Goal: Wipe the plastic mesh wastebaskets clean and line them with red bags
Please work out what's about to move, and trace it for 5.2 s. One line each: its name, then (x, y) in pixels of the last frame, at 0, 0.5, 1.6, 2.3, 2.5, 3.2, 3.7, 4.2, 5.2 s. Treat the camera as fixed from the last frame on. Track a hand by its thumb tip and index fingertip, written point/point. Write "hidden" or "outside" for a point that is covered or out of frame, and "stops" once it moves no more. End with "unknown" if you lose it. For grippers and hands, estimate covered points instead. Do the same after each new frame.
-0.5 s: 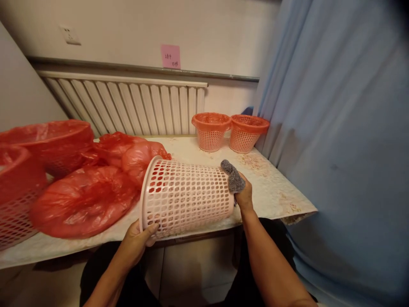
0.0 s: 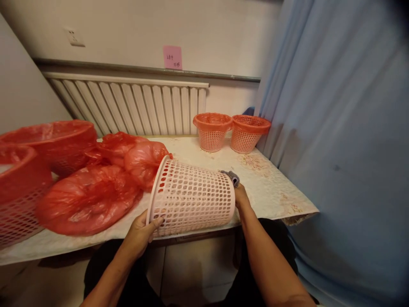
pale pink mesh wastebasket: (192, 197) (200, 185) (205, 178) (202, 177) (203, 177) (198, 178) (196, 177) (202, 177) (192, 187)
gray cleaning cloth: (232, 178) (256, 180) (253, 182) (219, 190) (228, 184) (223, 184) (211, 192) (261, 176) hidden
left hand: (164, 218)/(164, 213) (179, 211)/(181, 209) (193, 197)/(200, 189) (192, 192)/(190, 195) (190, 193)/(186, 193) (174, 185)/(174, 190) (181, 190)/(180, 196) (180, 187)/(179, 194) (151, 203)/(155, 203)
right hand: (225, 183)/(225, 180) (255, 178)/(258, 174) (252, 180)/(253, 177) (223, 196)/(210, 186) (231, 190)/(222, 182) (227, 191)/(217, 182) (215, 195)/(202, 188) (266, 181)/(269, 167) (157, 134)/(164, 131)

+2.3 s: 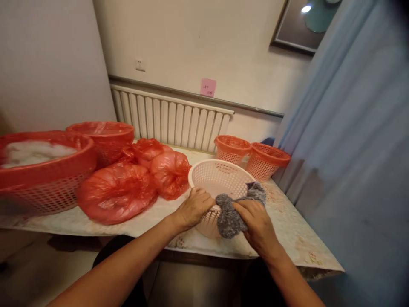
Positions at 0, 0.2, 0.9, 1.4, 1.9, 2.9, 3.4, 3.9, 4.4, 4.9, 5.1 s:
pale pink mesh wastebasket: (219, 194) (218, 194) (213, 194) (212, 193) (217, 194) (209, 203) stops
gray cleaning cloth: (238, 211) (246, 207) (240, 206) (228, 210) (279, 208) hidden hidden hidden hidden hidden (252, 225)
empty red plastic bag: (137, 152) (137, 152) (137, 152) (137, 152) (137, 152) (137, 152) (136, 155) (136, 155) (153, 133) (159, 154) (166, 159)
left hand: (214, 205)/(210, 208) (211, 206)/(206, 205) (197, 195)/(195, 199) (203, 201)/(201, 207) (203, 198)/(200, 205) (168, 207)/(170, 208) (159, 206)/(160, 208) (160, 208)/(163, 209) (160, 207)/(163, 207) (132, 172)/(142, 164) (139, 168)/(144, 162)
right hand: (242, 217)/(232, 204) (250, 214)/(242, 203) (246, 214)/(238, 202) (234, 214)/(225, 204) (286, 213)/(290, 200) (194, 147)/(198, 146) (125, 145)/(125, 144) (128, 147)/(125, 147) (144, 109)/(148, 110) (157, 120)/(160, 120) (169, 122)/(171, 121)

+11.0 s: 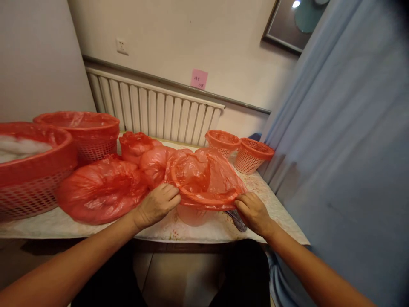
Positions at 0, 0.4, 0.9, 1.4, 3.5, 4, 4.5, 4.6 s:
left hand: (177, 198)/(174, 204) (173, 194)/(171, 199) (165, 176)/(167, 174) (176, 145)/(173, 151) unknown
right hand: (238, 206)/(234, 208) (238, 204)/(235, 205) (250, 194)/(243, 190) (229, 157)/(230, 158) unknown

